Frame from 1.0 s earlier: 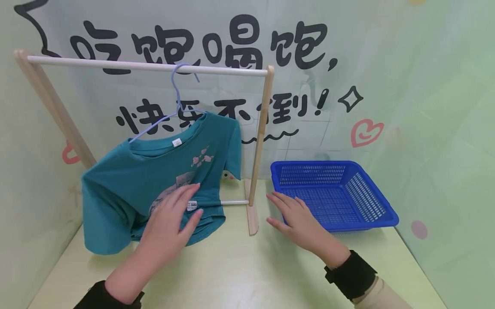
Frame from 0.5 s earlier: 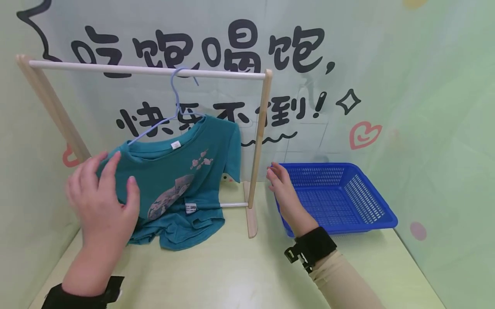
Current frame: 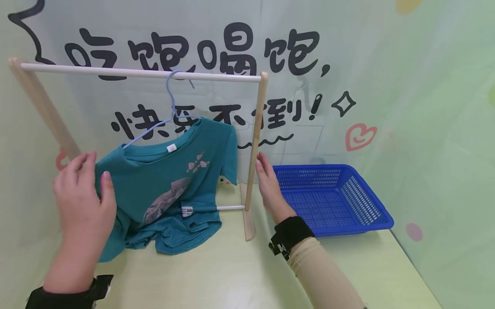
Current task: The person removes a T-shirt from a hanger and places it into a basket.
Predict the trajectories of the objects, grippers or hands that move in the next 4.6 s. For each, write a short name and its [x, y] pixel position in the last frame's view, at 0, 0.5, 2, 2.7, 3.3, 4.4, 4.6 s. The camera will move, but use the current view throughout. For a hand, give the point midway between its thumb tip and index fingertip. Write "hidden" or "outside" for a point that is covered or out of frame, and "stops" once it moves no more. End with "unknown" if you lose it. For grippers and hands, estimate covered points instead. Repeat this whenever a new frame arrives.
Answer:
teal T-shirt: [161, 186] [163, 187] [172, 189] [175, 205] [180, 219] [187, 233] [194, 243]
light purple wire hanger: [172, 123] [174, 123] [166, 123] [173, 143] [195, 168] [207, 201] [223, 218]
left hand: [105, 162] [116, 167] [107, 177] [111, 194] [125, 210] [116, 232] [129, 235]
right hand: [255, 157] [246, 160] [248, 159] [254, 158] [252, 178] [235, 197] [228, 207]

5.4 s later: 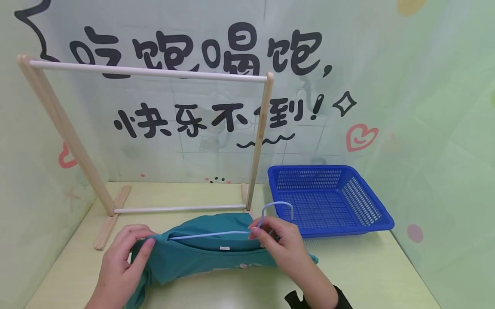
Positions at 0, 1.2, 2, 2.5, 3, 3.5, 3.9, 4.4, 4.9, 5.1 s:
teal T-shirt: [209, 251] [213, 251] [211, 258] [212, 262] [214, 259] stops
light purple wire hanger: [247, 233] [259, 220] [255, 232] [250, 240] [246, 242] [241, 234] [232, 230] [218, 225] [207, 220] [199, 213]
left hand: [157, 235] [152, 226] [161, 234] [181, 237] [184, 246] [175, 241] [161, 239] [143, 236] [132, 234] [123, 232]
right hand: [248, 227] [272, 216] [267, 227] [259, 232] [255, 232] [264, 230] [268, 228] [274, 227] [282, 222] [287, 217]

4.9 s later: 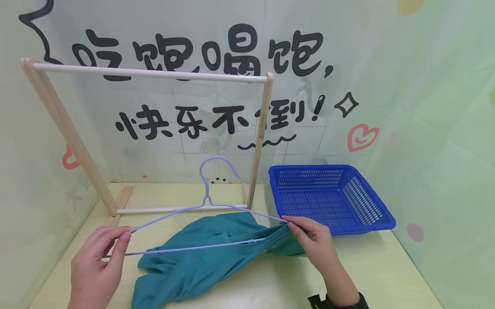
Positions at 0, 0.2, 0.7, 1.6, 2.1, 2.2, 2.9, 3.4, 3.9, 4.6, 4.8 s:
teal T-shirt: [215, 257] [217, 258] [224, 262] stops
light purple wire hanger: [207, 216] [199, 210] [184, 194] [162, 164] [164, 147] [168, 146] [177, 144] [192, 120] [202, 129] stops
left hand: [133, 229] [125, 227] [116, 222] [96, 213] [102, 195] [105, 192] [116, 188] [134, 157] [151, 160] stops
right hand: [281, 219] [287, 214] [289, 213] [271, 197] [265, 161] [265, 150] [253, 129] [252, 129] [254, 132] [254, 132] [257, 133]

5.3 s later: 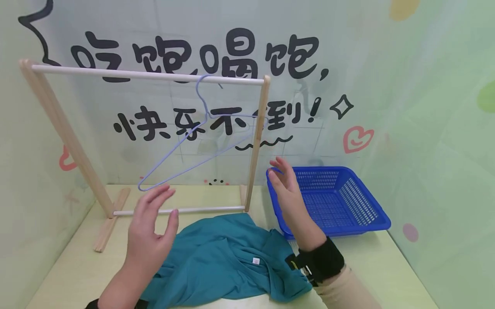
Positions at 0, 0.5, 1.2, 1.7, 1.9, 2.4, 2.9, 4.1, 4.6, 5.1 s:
teal T-shirt: [221, 262] [221, 262] [220, 260] [221, 259] [223, 257] [225, 255] [231, 254] [248, 248] [262, 240] [288, 219]
left hand: [175, 197] [188, 249] [181, 267] [185, 262] [190, 259] [203, 257] [220, 255] [209, 243] [197, 242] unknown
right hand: [269, 164] [263, 242] [269, 267] [258, 255] [252, 252] [240, 247] [235, 245] [251, 234] [265, 226] [292, 210]

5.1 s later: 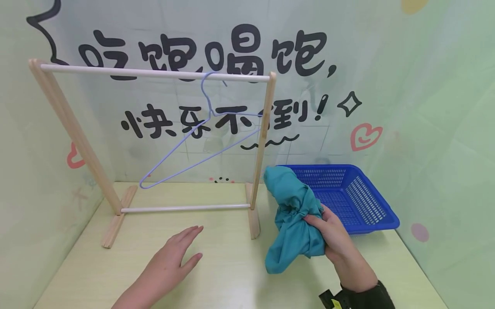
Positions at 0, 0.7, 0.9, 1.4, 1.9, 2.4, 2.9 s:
teal T-shirt: [295, 217] [314, 197] [319, 196] [332, 196] [324, 200] [314, 201] [312, 202]
right hand: [299, 208] [319, 190] [325, 188] [335, 193] [331, 199] [323, 198] [320, 196]

